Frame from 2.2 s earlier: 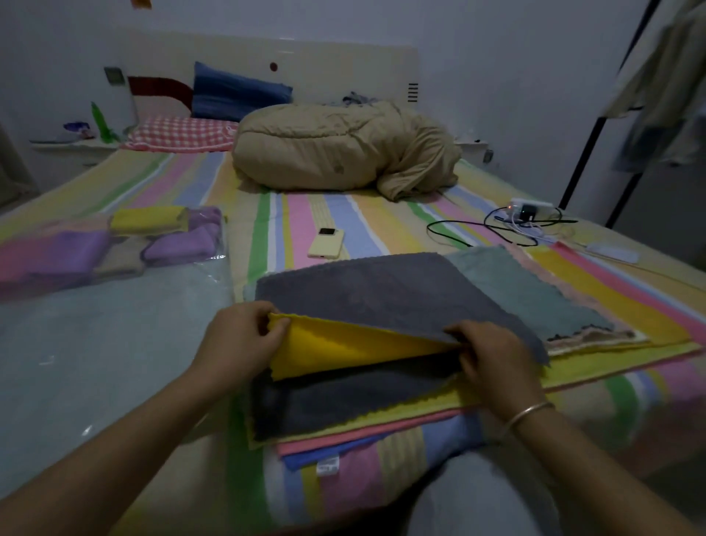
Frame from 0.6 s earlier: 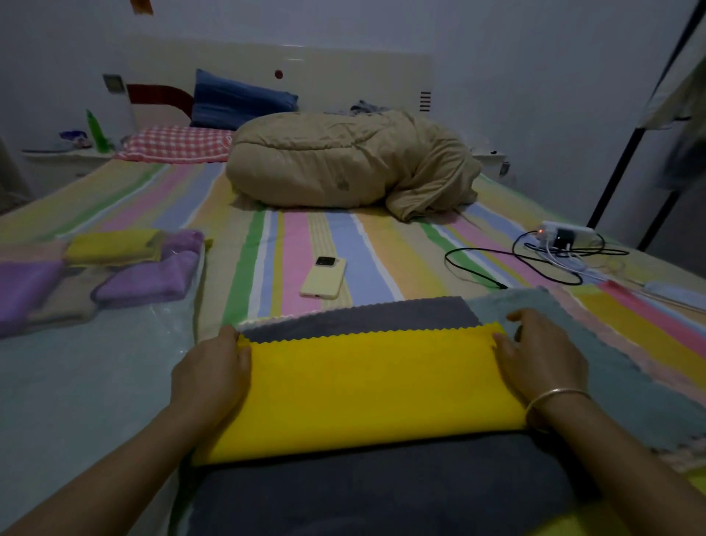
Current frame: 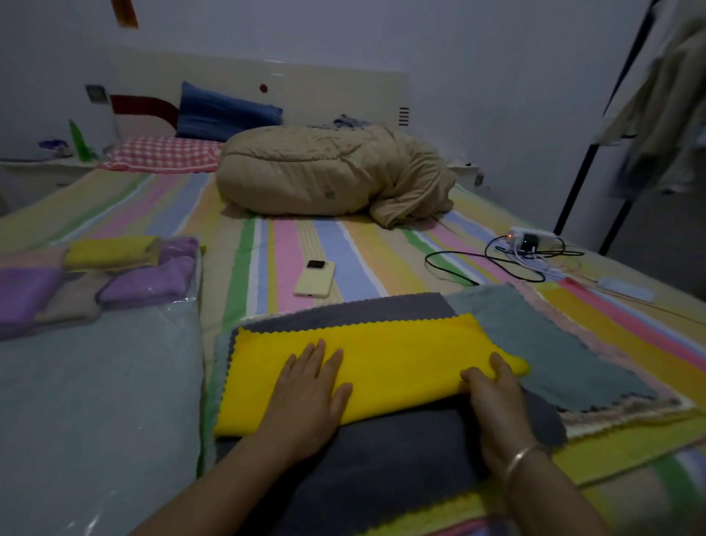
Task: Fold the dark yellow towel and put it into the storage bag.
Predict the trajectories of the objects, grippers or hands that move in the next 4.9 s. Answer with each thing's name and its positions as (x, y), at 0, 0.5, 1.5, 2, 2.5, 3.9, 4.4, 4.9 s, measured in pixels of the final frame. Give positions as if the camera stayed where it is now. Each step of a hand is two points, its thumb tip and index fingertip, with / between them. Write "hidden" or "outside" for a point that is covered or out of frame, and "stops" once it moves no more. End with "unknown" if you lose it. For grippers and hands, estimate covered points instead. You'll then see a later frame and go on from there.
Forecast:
yellow towel with dark gray back: (370, 365) (312, 366) (296, 375) (315, 364) (251, 352) (302, 384) (78, 453) outside
clear plastic storage bag: (99, 381) (99, 381) (99, 381) (99, 381) (99, 381) (99, 381) (99, 381) (48, 392)
left hand: (355, 380)/(340, 343) (258, 338)/(262, 341) (252, 352)/(249, 318) (323, 382)/(316, 362) (225, 319)/(242, 316) (170, 416)/(198, 408) outside outside
right hand: (465, 372)/(490, 349) (279, 460)/(251, 430) (350, 358)/(377, 343) (347, 351)/(347, 354) (236, 398)/(254, 382) (285, 441)/(332, 376) (122, 477)/(165, 419) outside

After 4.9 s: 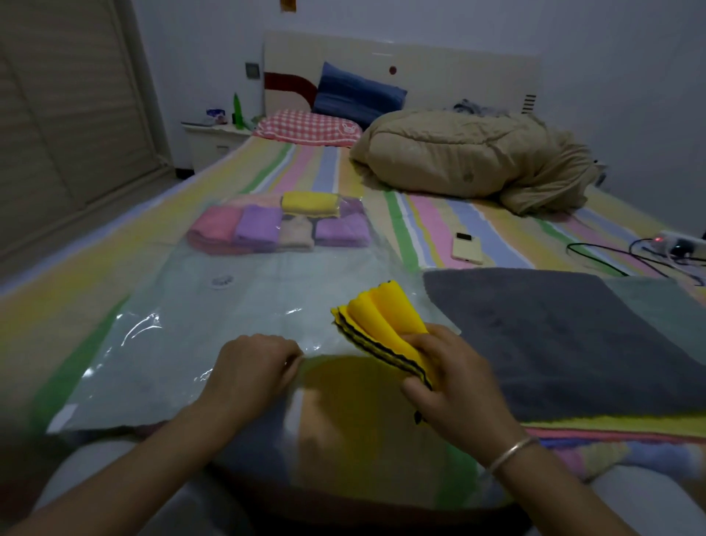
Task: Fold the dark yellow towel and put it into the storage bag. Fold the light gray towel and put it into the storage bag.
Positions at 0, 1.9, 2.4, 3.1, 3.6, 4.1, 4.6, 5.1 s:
yellow towel with dark gray back: (386, 328) (301, 215) (298, 219) (301, 226) stops
yellow towel with dark gray back: (552, 337) (552, 337) (552, 337) (552, 337) (558, 333) (532, 309) (494, 307) (500, 310)
clear plastic storage bag: (259, 298) (278, 292) stops
left hand: (298, 358)/(294, 366) (233, 235)/(232, 227) (268, 237)/(267, 234) (398, 324)/(392, 316) (528, 419)/(509, 396) (482, 302)/(476, 293) (438, 266)/(432, 271) (452, 270)/(449, 253)
right hand: (406, 378)/(393, 340) (283, 211)/(300, 223) (277, 234)/(289, 229) (544, 366)/(539, 364) (581, 384)/(588, 393) (667, 360)/(668, 348) (596, 262)/(593, 263) (607, 284)/(618, 265)

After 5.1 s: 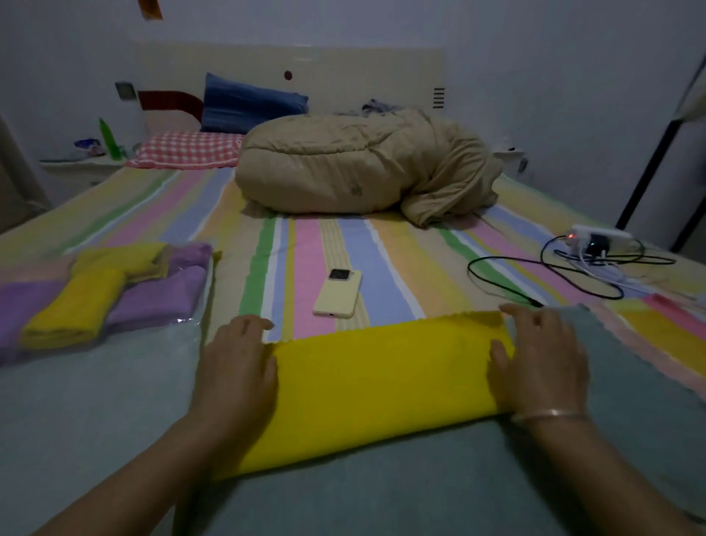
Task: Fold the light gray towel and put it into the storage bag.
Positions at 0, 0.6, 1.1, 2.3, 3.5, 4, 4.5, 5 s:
yellow towel with dark gray back: (375, 385) (385, 378) (307, 393) (320, 391) (264, 405) (309, 475) (295, 444) (313, 456)
left hand: (274, 355)/(272, 327) (345, 392)/(336, 356) (233, 376)/(249, 381) (332, 400)/(326, 350) (261, 367)/(250, 323) (294, 428)/(286, 388) (152, 496)/(166, 447) outside
right hand: (493, 341)/(505, 309) (481, 380)/(482, 359) (279, 480)/(284, 449) (359, 388)/(370, 396) (266, 405)/(314, 367) (341, 475)/(313, 437) (282, 489)/(323, 427) (304, 506)/(345, 446)

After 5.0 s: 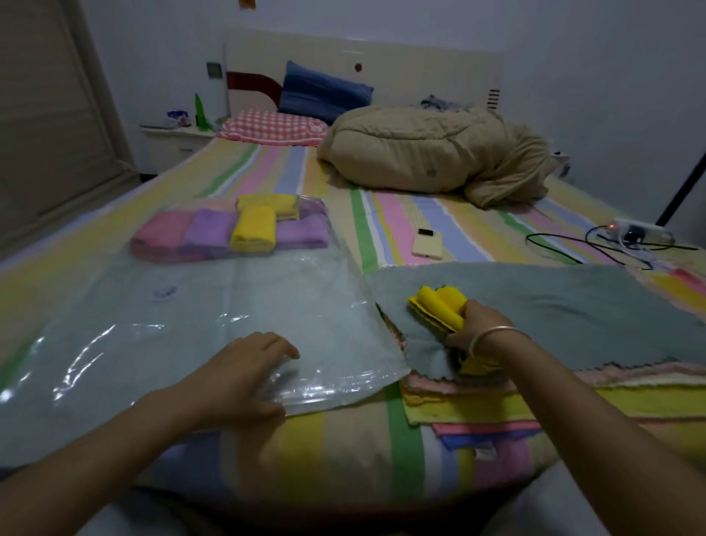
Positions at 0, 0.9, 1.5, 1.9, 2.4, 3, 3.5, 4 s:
yellow towel with dark gray back: (447, 317) (276, 373) (295, 225) (298, 218) (291, 221) (298, 228) stops
light gray towel: (546, 315) (546, 315) (546, 315) (546, 315) (546, 315) (546, 315) (546, 315) (511, 322)
clear plastic storage bag: (221, 309) (217, 299) (238, 300) stops
left hand: (286, 413)/(299, 360) (266, 313)/(256, 316) (213, 232)/(207, 228) (220, 241)/(214, 230) (270, 221)/(275, 217) (381, 344)/(378, 324) (461, 349)/(460, 337) (561, 387)/(553, 372)
right hand: (445, 339)/(465, 316) (274, 379)/(288, 372) (278, 238)/(295, 229) (288, 216)/(302, 217) (265, 250)/(273, 243) (461, 366)/(445, 363) (672, 363)/(661, 352) (705, 353)/outside

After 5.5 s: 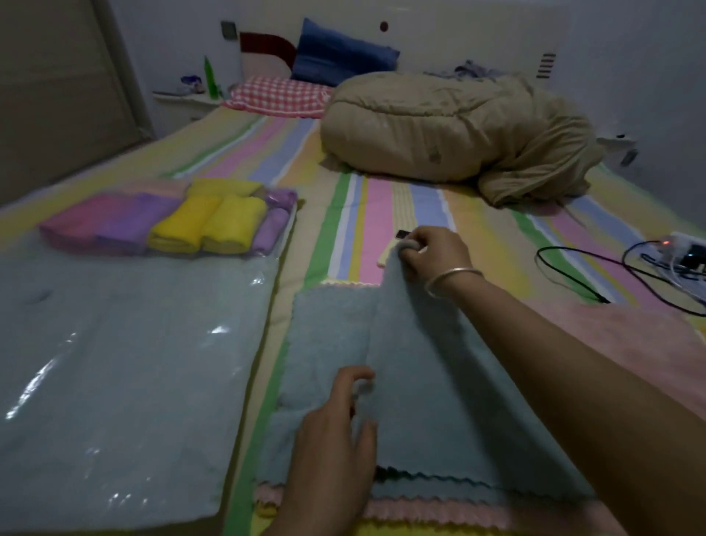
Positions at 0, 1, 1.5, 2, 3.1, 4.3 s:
light gray towel: (425, 381) (398, 389) (398, 389) (399, 384) (335, 384) (331, 369)
left hand: (373, 416)/(383, 378) (296, 401)/(297, 357) (391, 408)/(379, 348) (390, 401)/(375, 357) (312, 365)/(293, 322) (282, 462)/(308, 412)
right hand: (404, 245)/(403, 248) (349, 302)/(344, 279) (472, 424)/(479, 361) (479, 360)/(471, 331) (358, 305)/(339, 285) (400, 412)/(366, 383)

